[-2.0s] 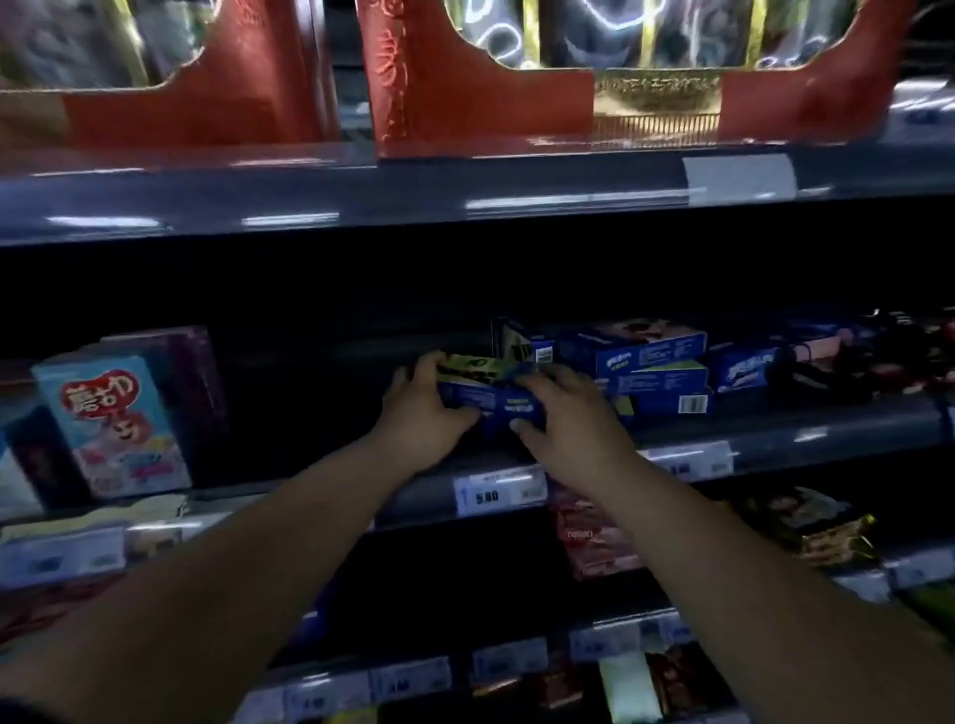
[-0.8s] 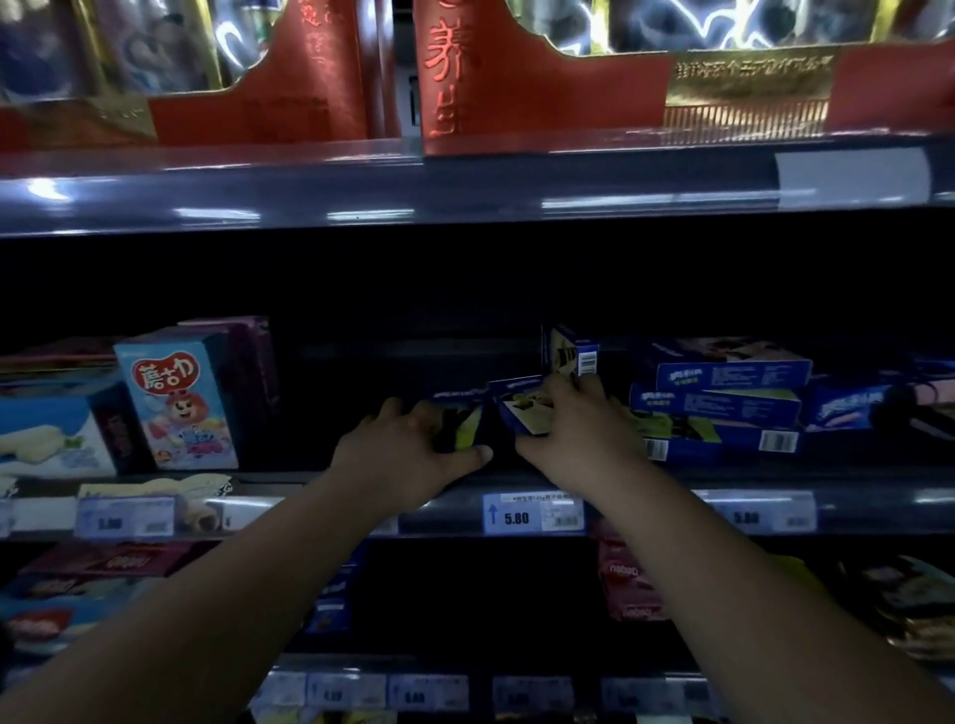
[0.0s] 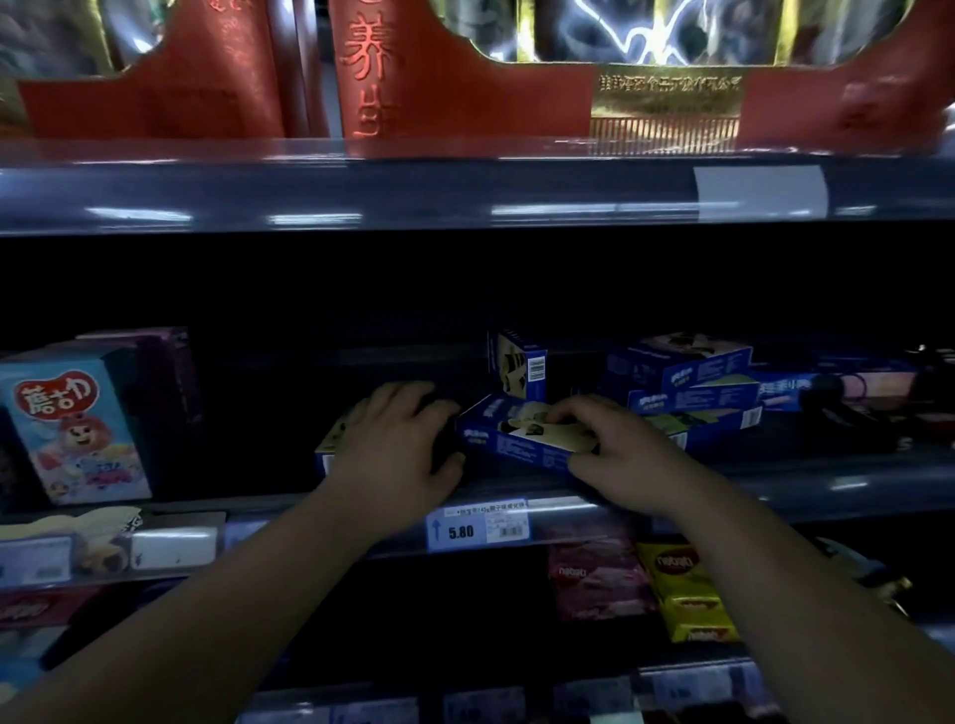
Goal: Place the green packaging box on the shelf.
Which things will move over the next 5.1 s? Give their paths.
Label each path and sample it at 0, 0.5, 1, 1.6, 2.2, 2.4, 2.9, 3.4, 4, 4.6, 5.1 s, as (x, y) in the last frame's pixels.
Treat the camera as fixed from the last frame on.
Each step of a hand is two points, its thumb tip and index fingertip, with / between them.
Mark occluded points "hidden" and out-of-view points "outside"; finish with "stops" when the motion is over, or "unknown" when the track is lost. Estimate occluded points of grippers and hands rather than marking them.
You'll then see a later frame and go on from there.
green and blue Oreo wafer box: (346, 436) (352, 434) (352, 434) (352, 434) (352, 434) (352, 434) (352, 434) (370, 434) (370, 432) (374, 456) (374, 456)
cream and blue Oreo wafer box: (525, 433) (511, 431) (480, 424) (474, 436) (504, 458) (505, 458) (499, 467) (470, 467) (447, 477) (465, 471) (465, 471)
cream and blue Oreo wafer box: (518, 364) (518, 364) (514, 360) (496, 384) (480, 403) (479, 403) (505, 410) (475, 407) (450, 415) (462, 421) (462, 421)
pink and blue Oreo wafer box: (680, 360) (680, 360) (680, 360) (680, 360) (680, 360) (680, 360) (680, 360) (680, 360) (680, 360) (680, 360) (799, 347)
left hand: (462, 456)/(451, 408) (507, 453)/(485, 437) (477, 457)/(461, 440) (508, 443)/(456, 364) (486, 449)/(458, 383) (486, 452)/(471, 393) (481, 455)/(474, 395) (406, 467)/(384, 432) (427, 508)/(413, 430) (705, 487)/(690, 402) (728, 418)/(684, 342)
right hand: (567, 454)/(544, 417) (548, 418)/(525, 385) (505, 397)/(508, 363) (497, 453)/(527, 368) (475, 487)/(518, 363) (478, 483)/(503, 377) (513, 451)/(529, 426) (442, 467)/(459, 396) (422, 490)/(436, 400) (705, 466)/(745, 405) (711, 406)/(749, 322)

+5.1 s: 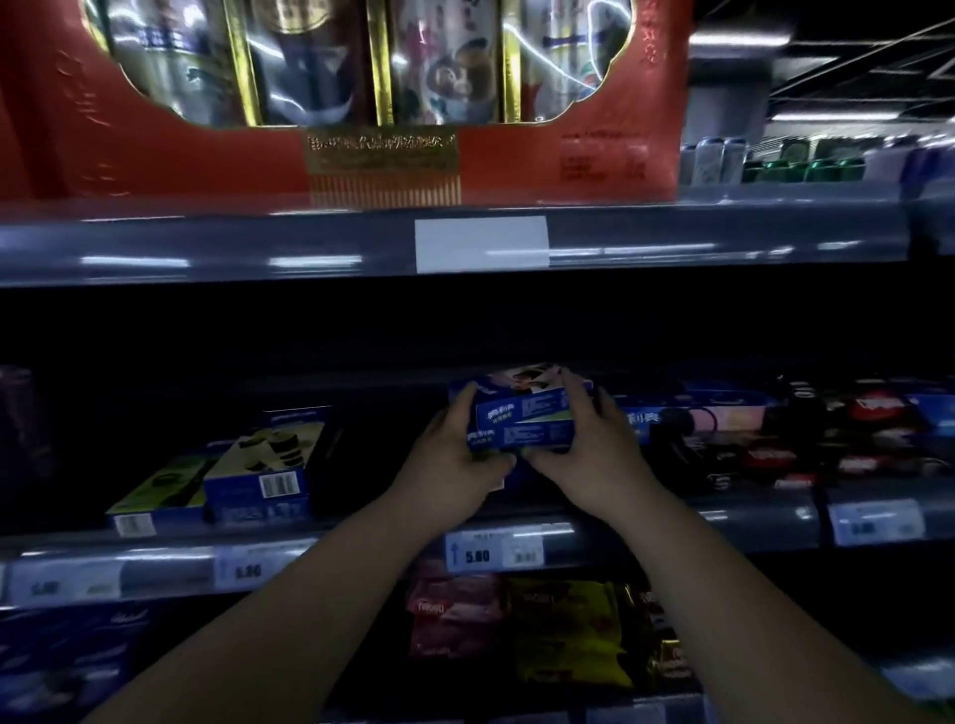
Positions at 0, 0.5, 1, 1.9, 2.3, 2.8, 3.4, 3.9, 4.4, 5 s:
pink and blue Oreo wafer box: (521, 394) (505, 396) (456, 440) (369, 461) (364, 449) (367, 475) stops
green and blue Oreo wafer box: (522, 433) (522, 433) (522, 433) (522, 433) (522, 433) (531, 415) (510, 426) (493, 427) (486, 426) (497, 408)
left hand: (519, 458)/(494, 379) (488, 412)/(458, 374) (420, 393)/(392, 345) (359, 586)/(358, 495) (411, 557)/(409, 474) (515, 435)/(487, 376) (492, 428)/(448, 368) (542, 459)/(480, 401) (482, 458)/(471, 417) (486, 464)/(483, 390)
right hand: (519, 444)/(567, 359) (547, 446)/(556, 400) (482, 534)/(490, 419) (394, 502)/(392, 485) (437, 494)/(453, 444) (556, 444)/(556, 398) (570, 457)/(561, 409) (524, 477)/(535, 392) (521, 468)/(522, 393) (524, 463)/(515, 397)

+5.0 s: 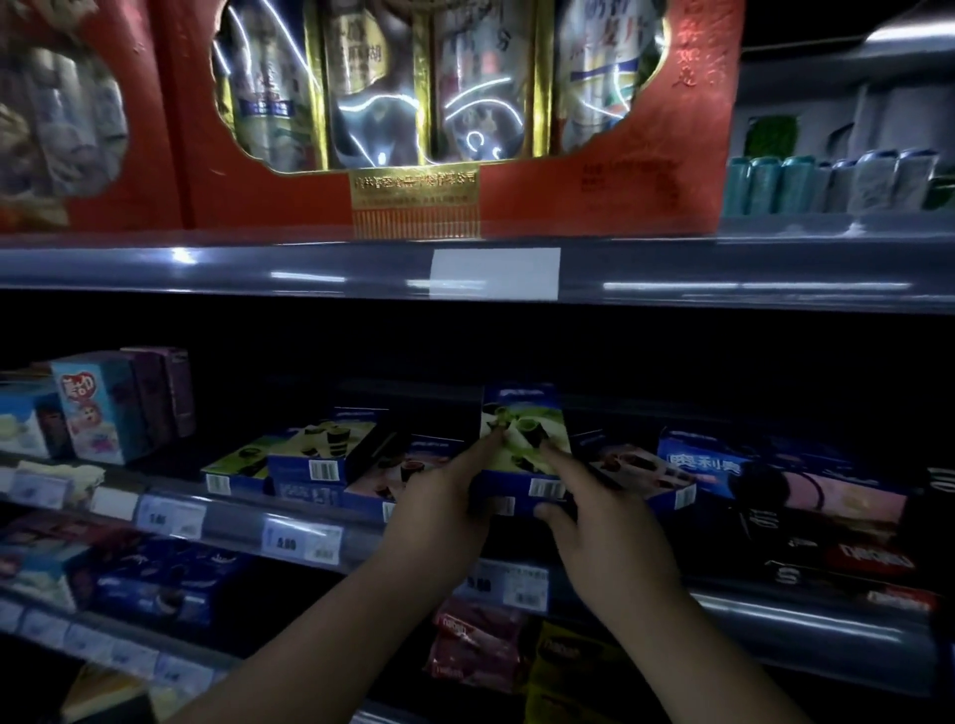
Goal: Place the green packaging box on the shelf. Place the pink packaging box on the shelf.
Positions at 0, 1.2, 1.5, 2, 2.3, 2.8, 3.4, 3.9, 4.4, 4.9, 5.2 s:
green and blue Oreo wafer box: (522, 437) (259, 422) (258, 420) (276, 421) (274, 427) (265, 417) (253, 421) (267, 418) (249, 418) (260, 417) (263, 416)
green and blue Oreo wafer box: (515, 505) (140, 453) (105, 454) (105, 454) (105, 454) hidden hidden (200, 458) (206, 462) (236, 461) (235, 460)
left hand: (497, 493)/(504, 417) (197, 458)/(207, 400) (168, 402)/(223, 379) (199, 401)/(246, 379) (207, 413)/(244, 399) (231, 449)/(230, 392) (213, 451)/(215, 386) (223, 457)/(220, 382) (207, 434)/(235, 406) (223, 451)/(226, 383) (233, 459)/(228, 378)
right hand: (534, 499)/(534, 430) (225, 474)/(241, 420) (241, 469)/(320, 420) (241, 454)/(312, 426) (239, 461)/(311, 440) (231, 452)/(250, 395) (221, 467)/(238, 407) (264, 467)/(303, 391) (210, 469)/(249, 394) (259, 480)/(332, 423) (286, 483)/(373, 423)

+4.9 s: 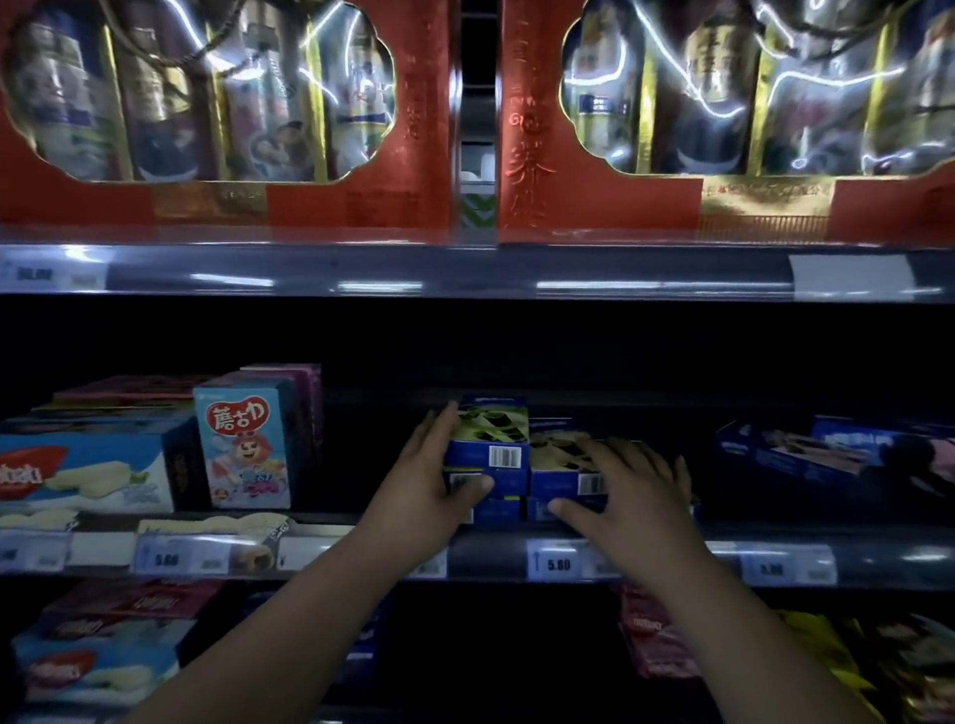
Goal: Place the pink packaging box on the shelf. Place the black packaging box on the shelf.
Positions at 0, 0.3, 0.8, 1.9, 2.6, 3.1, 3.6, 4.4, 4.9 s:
green and blue Oreo wafer box: (500, 482) (488, 482) (470, 481) (470, 481) (470, 481) (484, 482) (499, 483) hidden hidden
pink and blue Oreo wafer box: (794, 454) (794, 454) (793, 445) (835, 466) (673, 449) (621, 455) (618, 453) (609, 458) (609, 458)
left hand: (490, 473)/(456, 399) (530, 479)/(505, 391) (756, 517)/(728, 469) (866, 511)/(813, 443) (580, 501)/(580, 459) (511, 445)/(472, 399) (504, 463)/(474, 429) (948, 549)/(917, 514) outside/(931, 488)
right hand: (552, 498)/(575, 432) (580, 498)/(622, 428) (781, 487)/(802, 432) (847, 498)/(848, 433) (674, 484)/(697, 442) (596, 497)/(627, 465) (597, 498)/(622, 462) outside outside

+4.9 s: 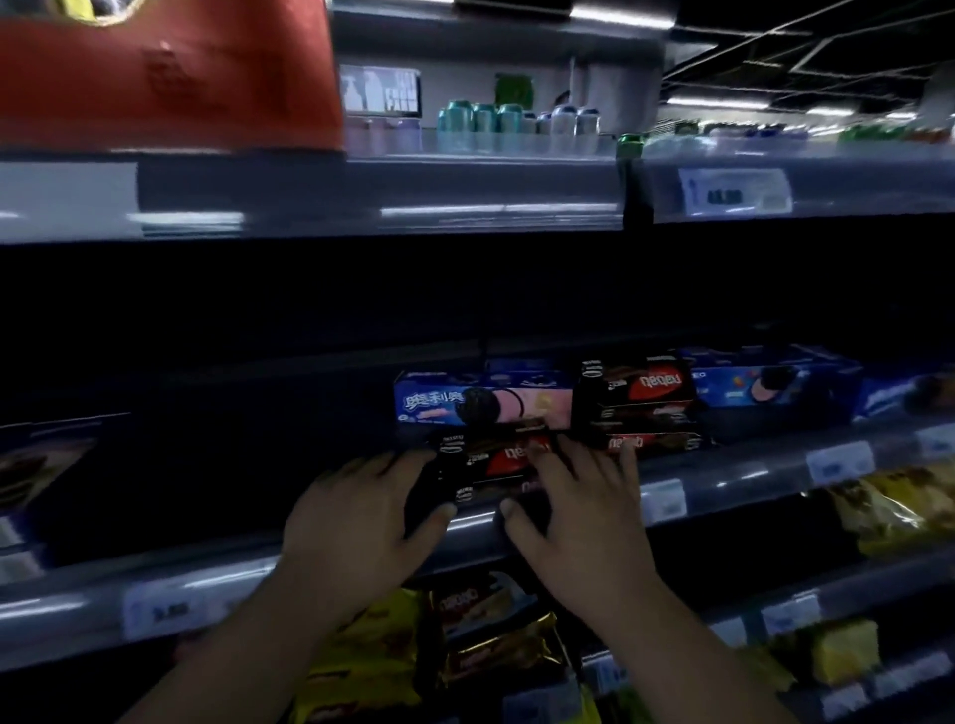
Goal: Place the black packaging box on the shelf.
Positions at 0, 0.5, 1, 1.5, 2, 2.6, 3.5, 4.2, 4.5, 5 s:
black Nabati wafer pack: (634, 384) (634, 384) (645, 381) (622, 392) (535, 413) (414, 427) (241, 505) (212, 523) stops
black Nabati wafer pack: (500, 455) (482, 459) (507, 456) (544, 450) hidden hidden hidden (509, 430) (407, 406) (305, 413)
left hand: (452, 507)/(434, 458) (450, 506)/(423, 454) (478, 504)/(458, 450) (538, 480)/(513, 443) (524, 483)/(520, 411) (365, 447)/(371, 413) (148, 573)/(190, 504) (485, 450)/(483, 411) (397, 400)/(337, 348) (304, 451)/(266, 334)
right hand: (508, 499)/(527, 456) (499, 490)/(515, 426) (584, 435)/(654, 398) (584, 427)/(639, 383) (525, 481)/(569, 412) (429, 495)/(451, 376) (236, 515)/(243, 448) (519, 479)/(524, 435) (472, 482)/(485, 463) (329, 387)/(335, 373)

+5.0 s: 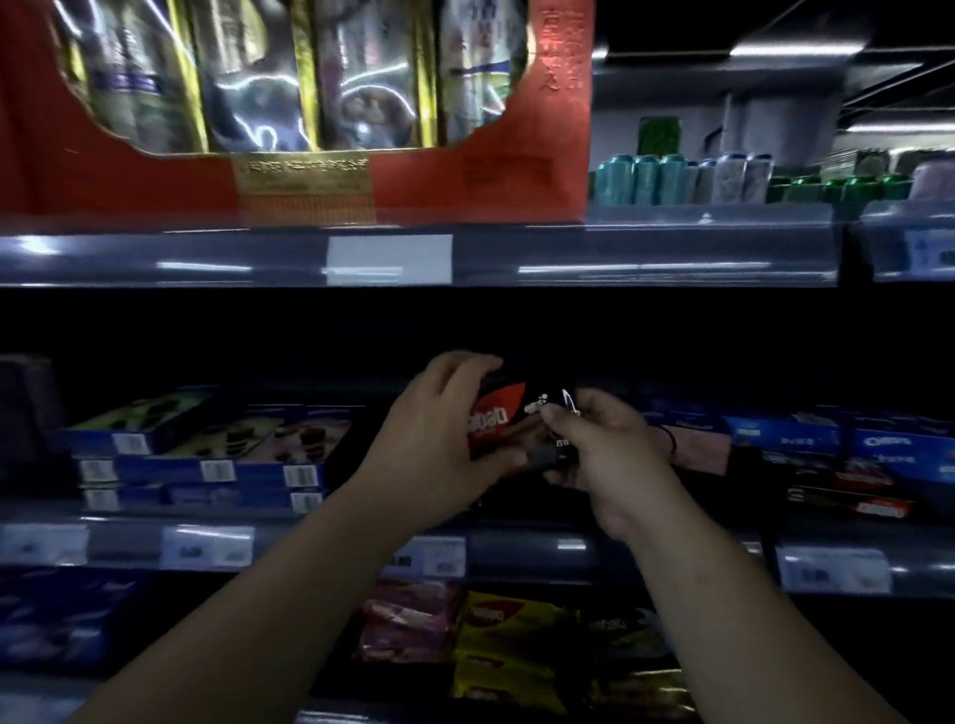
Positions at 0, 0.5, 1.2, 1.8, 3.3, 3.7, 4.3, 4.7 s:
black Nabati wafer pack: (518, 422) (448, 474) (430, 475) stops
black Nabati wafer pack: (851, 496) (851, 496) (851, 496) (812, 485) (456, 447) (453, 444) (424, 426) (441, 428)
left hand: (525, 451)/(505, 357) (411, 468)/(433, 446) (655, 517)/(652, 444) (832, 509)/(812, 460) (404, 494)/(406, 434) (399, 489)/(390, 427) (390, 439)/(399, 391) (395, 377)/(406, 380)
right hand: (542, 404)/(543, 393) (459, 489)/(458, 443) (675, 505)/(697, 434) (857, 494)/(869, 471) (452, 487)/(468, 432) (457, 472)/(472, 437) (474, 457)/(477, 401) (429, 488)/(431, 410)

